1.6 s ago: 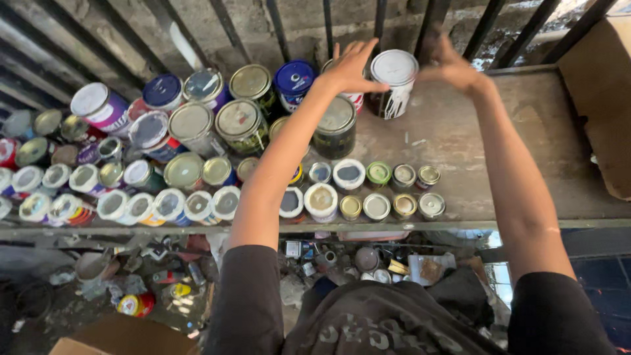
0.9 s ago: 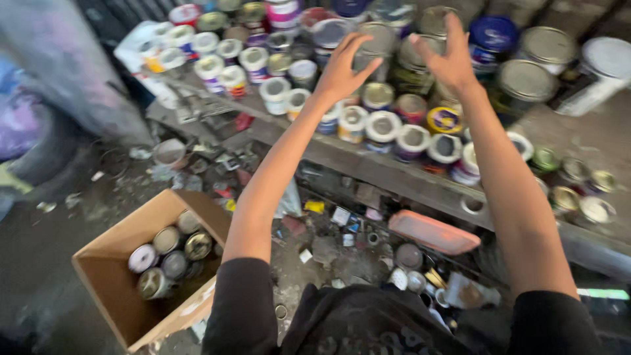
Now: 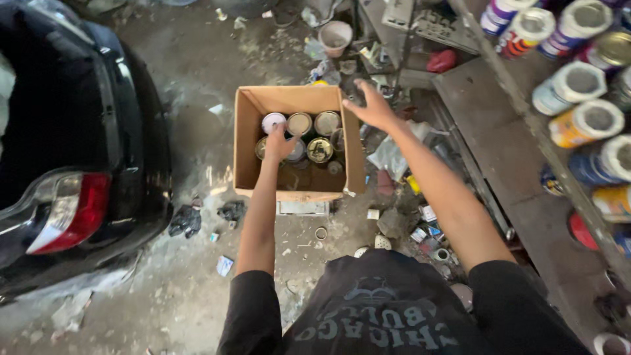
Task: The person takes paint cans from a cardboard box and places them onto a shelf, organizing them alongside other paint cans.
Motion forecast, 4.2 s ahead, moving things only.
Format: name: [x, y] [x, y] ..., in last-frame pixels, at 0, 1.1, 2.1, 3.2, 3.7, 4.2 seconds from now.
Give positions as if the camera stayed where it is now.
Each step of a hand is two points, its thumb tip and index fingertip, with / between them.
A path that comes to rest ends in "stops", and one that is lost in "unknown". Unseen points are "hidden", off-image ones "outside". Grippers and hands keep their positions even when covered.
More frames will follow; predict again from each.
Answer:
dark paint can with gray lid: [295, 152] [295, 152] [296, 130] [293, 126] [295, 128] [324, 82]
left hand: [299, 133]/[288, 121] [284, 143]/[281, 117] [299, 133]/[283, 110] [276, 109]/[287, 117] [279, 116]/[286, 119] [304, 73]/[308, 65]
right hand: [345, 104]/[356, 81] [295, 138]/[297, 119] [301, 143]/[301, 114] [282, 129]/[298, 103] [295, 110]/[299, 110] [330, 65]/[333, 72]

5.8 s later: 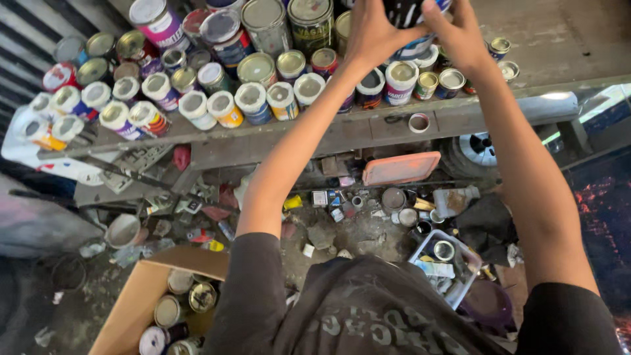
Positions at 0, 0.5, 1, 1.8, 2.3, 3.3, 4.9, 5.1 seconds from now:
dark paint can with gray lid: [412, 20] outside outside outside outside outside hidden hidden
right hand: [428, 10]/outside outside outside outside outside outside [211, 122]/[212, 108] [168, 175]/[156, 154]

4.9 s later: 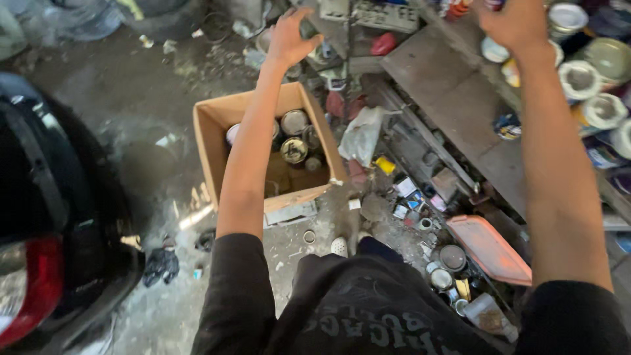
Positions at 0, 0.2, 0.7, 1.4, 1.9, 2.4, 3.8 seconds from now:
white-streaked paint can with gold lid: hidden hidden [235, 157] [235, 157] [242, 155] [239, 137] [276, 39]
left hand: [321, 40]/[311, 13] [277, 65]/[265, 43] [227, 141]/[211, 123] [234, 153]/[218, 130] [242, 153]/[217, 135] [238, 130]/[212, 129] [242, 31]/[256, 37]
right hand: [464, 11]/[476, 1] [385, 19]/outside [275, 88]/[274, 71] [256, 139]/[254, 125] [254, 146]/[253, 130] [233, 148]/[232, 111] [245, 55]/[273, 10]

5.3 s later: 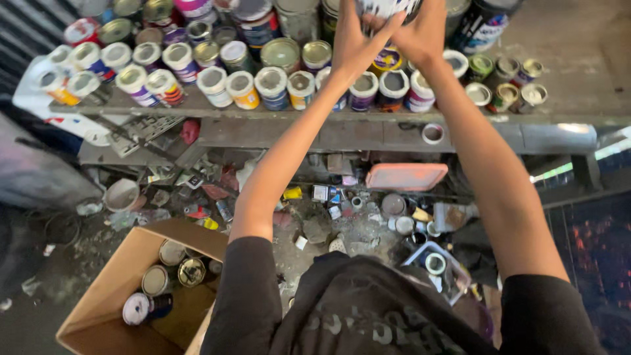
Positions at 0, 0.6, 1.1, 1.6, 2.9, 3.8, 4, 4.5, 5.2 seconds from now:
white-streaked paint can with gold lid: [387, 10] outside outside outside outside outside outside outside outside

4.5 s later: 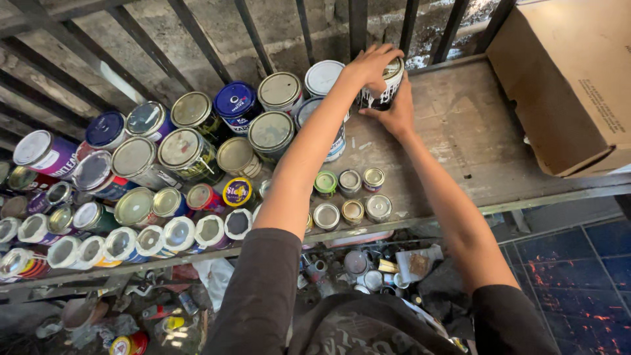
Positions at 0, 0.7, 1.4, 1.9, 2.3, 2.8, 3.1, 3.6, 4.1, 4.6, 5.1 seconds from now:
left hand: [377, 89]/[401, 54] [369, 82]/[378, 48] [320, 99]/[318, 66] [147, 233]/[122, 216] outside outside outside outside outside outside outside
right hand: [361, 113]/[405, 68] [368, 102]/[397, 56] [349, 91]/[358, 62] [206, 200]/[205, 177] outside/[42, 350] outside outside outside outside outside outside

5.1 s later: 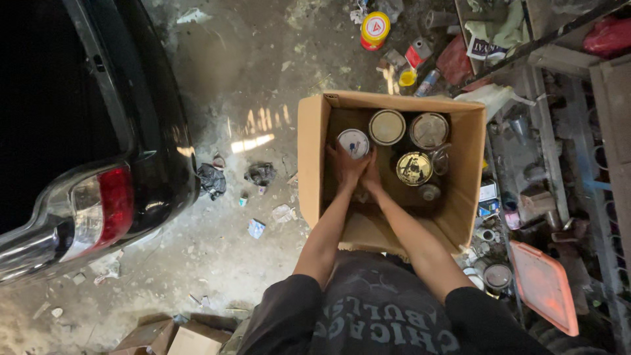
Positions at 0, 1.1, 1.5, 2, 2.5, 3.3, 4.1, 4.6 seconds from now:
blue paint can with white lid: [353, 146] [366, 166] [381, 166] [419, 158] [569, 194] outside outside outside
left hand: [371, 154]/[333, 136] [346, 154]/[345, 155] [364, 158]/[377, 158] [393, 160]/[413, 160] [540, 274]/[570, 202] outside outside unknown
right hand: [348, 164]/[376, 137] [363, 186]/[391, 155] [376, 198]/[397, 167] [409, 215]/[458, 187] [563, 277]/outside outside outside unknown

